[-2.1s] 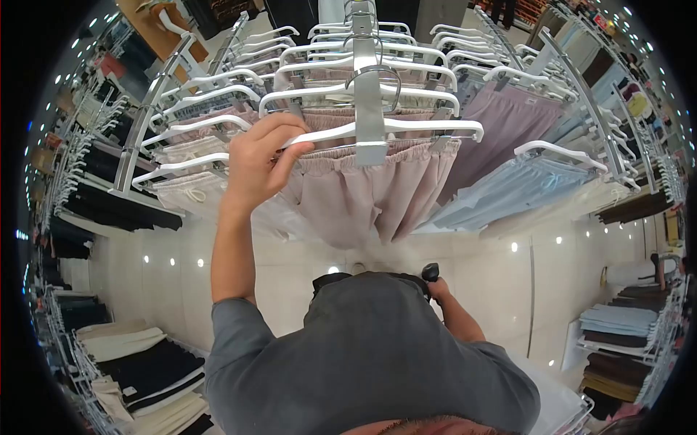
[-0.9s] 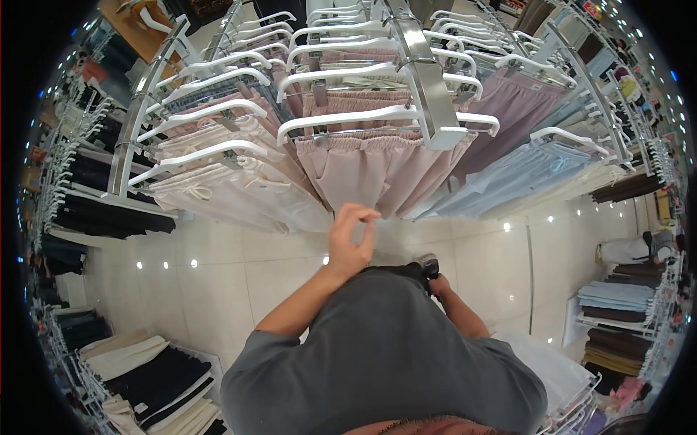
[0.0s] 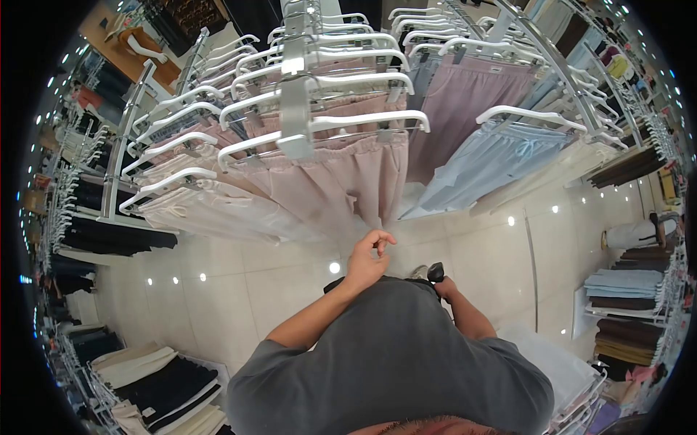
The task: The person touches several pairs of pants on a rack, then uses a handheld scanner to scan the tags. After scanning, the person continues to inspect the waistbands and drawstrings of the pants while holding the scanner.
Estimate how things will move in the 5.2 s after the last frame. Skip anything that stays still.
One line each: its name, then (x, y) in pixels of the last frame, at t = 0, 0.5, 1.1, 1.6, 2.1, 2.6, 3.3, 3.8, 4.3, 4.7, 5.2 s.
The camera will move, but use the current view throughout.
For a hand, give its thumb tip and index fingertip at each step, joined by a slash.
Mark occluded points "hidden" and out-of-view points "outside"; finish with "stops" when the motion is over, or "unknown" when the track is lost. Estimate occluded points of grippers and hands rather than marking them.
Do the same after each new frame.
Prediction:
black handheld barcode scanner: (436, 273) (460, 270) (481, 280) (480, 278) (480, 273) (484, 252) (499, 244) (527, 236) (538, 239) (536, 237) (529, 233)
cream drawstring pants on a white hanger: (550, 174) (550, 174) (550, 174) (550, 174) (550, 174) (550, 174) (550, 174) (550, 174) (548, 167) (552, 178) (536, 191)
light blue drawstring pants on a white hanger: (492, 165) (492, 165) (492, 165) (492, 165) (492, 165) (492, 165) (477, 143) (508, 141) stops
left hand: (384, 256)/(392, 244) (442, 268)/(453, 256) (496, 260)/(498, 259) (438, 257)/(441, 250) (378, 267)/(380, 263) (560, 161)/(554, 131) (558, 130)/(545, 101) (589, 154)/(595, 144) (603, 144)/(606, 135) (615, 153)/(616, 147) (589, 159)/(591, 153)
right hand: (435, 285)/(439, 283) (458, 281)/(461, 279) (479, 291)/(479, 290) (477, 290)/(478, 290) (477, 284)/(478, 285) (483, 262)/(485, 261) (500, 254)/(502, 252) (528, 246)/(527, 245) (539, 248)/(537, 248) (537, 246)/(535, 246) (531, 242)/(529, 244)

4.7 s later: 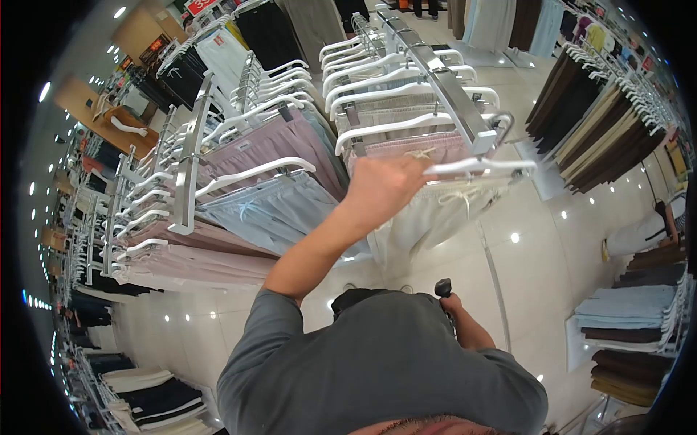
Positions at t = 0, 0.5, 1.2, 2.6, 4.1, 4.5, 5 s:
black handheld barcode scanner: (443, 288) (428, 286) (404, 287) (245, 277) (379, 289) (421, 283) (420, 273)
cream drawstring pants on a white hanger: (436, 217) (393, 242) (298, 239) (284, 242) stops
light blue drawstring pants on a white hanger: (278, 214) (278, 214) (278, 214) (278, 214) (411, 231) (427, 221) (418, 213)
left hand: (429, 180)/(428, 166) (327, 221)/(321, 212) (203, 221)/(193, 216) (261, 293)/(260, 282) (406, 305)/(407, 284) (443, 294)/(441, 280) (450, 286)/(444, 265)
right hand: (441, 301)/(445, 299) (427, 298)/(431, 298) (403, 300)/(409, 299) (241, 170)/(232, 156) (471, 199)/(474, 187) (480, 168)/(488, 154) (472, 160)/(475, 147)

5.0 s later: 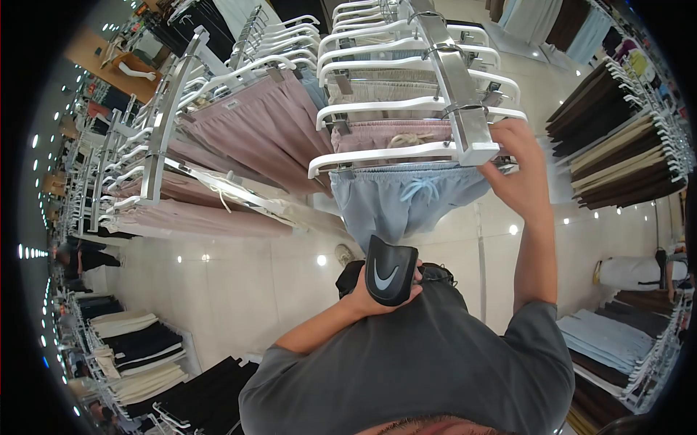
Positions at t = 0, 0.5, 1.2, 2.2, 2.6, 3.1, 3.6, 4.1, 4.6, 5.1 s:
black handheld barcode scanner: (390, 271) (367, 250) (310, 242) (261, 261) (250, 248) (251, 248) (262, 256) (276, 249) (270, 265) (260, 265)
cream drawstring pants on a white hanger: (267, 207) (267, 207) (294, 196) (262, 176) (256, 172) (251, 174) (257, 171) (264, 177) stops
left hand: (419, 291)/(418, 267) (399, 279)/(396, 251) (209, 189)/(212, 170) (179, 178)/(204, 137) (180, 176)/(202, 131) (192, 171)/(206, 134) (200, 185)/(217, 150) (267, 266)/(280, 252) (265, 283)/(276, 274) (258, 284)/(268, 273)
right hand: (471, 161)/(479, 147) (396, 272)/(394, 225) (294, 288)/(291, 237) (258, 289)/(249, 249) (245, 276)/(243, 238) (245, 275)/(246, 239) (254, 282)/(257, 245) (267, 275)/(268, 260) (262, 290)/(263, 285) (249, 292)/(251, 288)

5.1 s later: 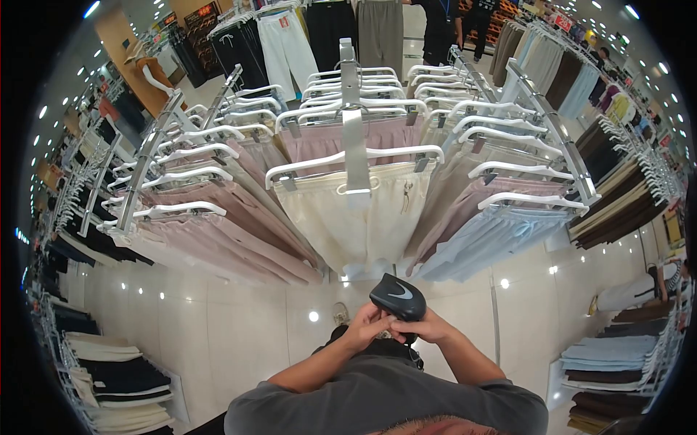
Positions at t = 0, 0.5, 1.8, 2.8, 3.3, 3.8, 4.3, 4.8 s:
black handheld barcode scanner: (399, 298) (312, 296) (233, 318) (332, 320) (353, 314) (356, 313) (347, 312) (329, 311)
dusty pink pants on a white hanger: (223, 249) (223, 249) (244, 257) (377, 258) (363, 249) stops
cream drawstring pants on a white hanger: (357, 215) (357, 215) (357, 215) (357, 215) (357, 215) (346, 185) (357, 187) (356, 198)
left hand: (390, 319)/(399, 308) (300, 310)/(315, 296) (172, 234)/(165, 226) (344, 217)/(339, 204) (309, 171)/(308, 157) (306, 174)/(309, 171) (315, 172)/(319, 167) (320, 188)/(323, 184)
right hand: (391, 326)/(390, 322) (304, 331)/(303, 318) (232, 345)/(229, 327) (345, 340)/(330, 314) (363, 335)/(344, 302) (368, 333)/(348, 303) (356, 332)/(337, 302) (338, 331)/(323, 304)

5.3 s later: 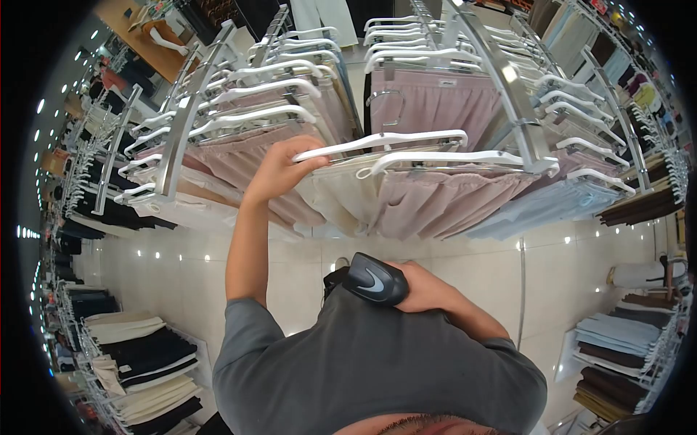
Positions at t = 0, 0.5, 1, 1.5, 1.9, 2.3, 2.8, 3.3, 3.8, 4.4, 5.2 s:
black handheld barcode scanner: (376, 281) (294, 278) (251, 281) (255, 292) (266, 301) (261, 302) (246, 263) (208, 271) (197, 280) (206, 277) (230, 266)
cream drawstring pants on a white hanger: (348, 190) (295, 192) (275, 193) stops
pale blush drawstring pants on a white hanger: (191, 215) (191, 215) (191, 215) (191, 215) (191, 215) (191, 215) (191, 215) (196, 207) (189, 224) (243, 259) (252, 217)
left hand: (325, 163)/(325, 158) (211, 176)/(213, 171) (195, 174)/(197, 170) (189, 172)/(176, 161) (283, 249)/(281, 239) (282, 264)/(287, 256) (154, 225)/(162, 232) (127, 198)/(121, 193) (126, 213)/(116, 214) (161, 228)/(147, 218) (182, 195)/(175, 189)
right hand: (383, 298)/(370, 273) (299, 295)/(288, 270) (255, 297)/(248, 274) (259, 307)/(253, 285) (269, 319)/(267, 303) (259, 324)/(262, 313) (239, 283)/(247, 260) (211, 291)/(215, 269) (202, 297)/(204, 282) (208, 294)/(213, 281) (235, 283)/(238, 267)

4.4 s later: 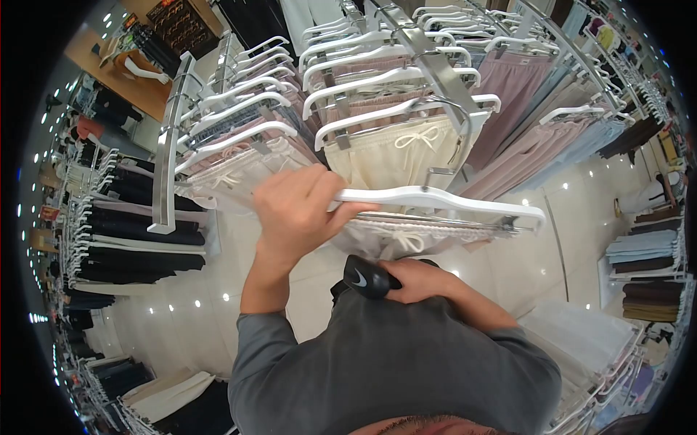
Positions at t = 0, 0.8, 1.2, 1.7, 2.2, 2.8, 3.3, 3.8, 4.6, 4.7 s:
black handheld barcode scanner: (369, 277) (394, 253) (392, 247) (397, 241) (384, 249) (326, 252) (308, 287) (299, 246) (331, 254) (329, 255)
cream drawstring pants on a white hanger: (397, 158) (397, 158) (387, 140) (399, 142) (395, 153) (284, 207) (233, 225) (217, 236) stops
pale blush drawstring pants on a white hanger: (414, 237) (414, 186) (406, 189) stops
left hand: (367, 202)/(332, 191) (392, 149)/(369, 145) (362, 128)/(354, 124) (388, 119)/(388, 116) (364, 147)/(366, 145) (211, 205)/(214, 200) (175, 216)/(179, 213) (172, 212)/(167, 208) (300, 209)/(291, 195) (299, 211)/(294, 199)
right hand: (385, 296)/(380, 279) (412, 269)/(402, 251) (411, 261)/(400, 244) (415, 255)/(403, 237) (402, 265)/(391, 246) (334, 276)/(327, 250) (321, 303)/(314, 276) (288, 263)/(295, 258) (312, 268)/(316, 259) (310, 270)/(315, 259)

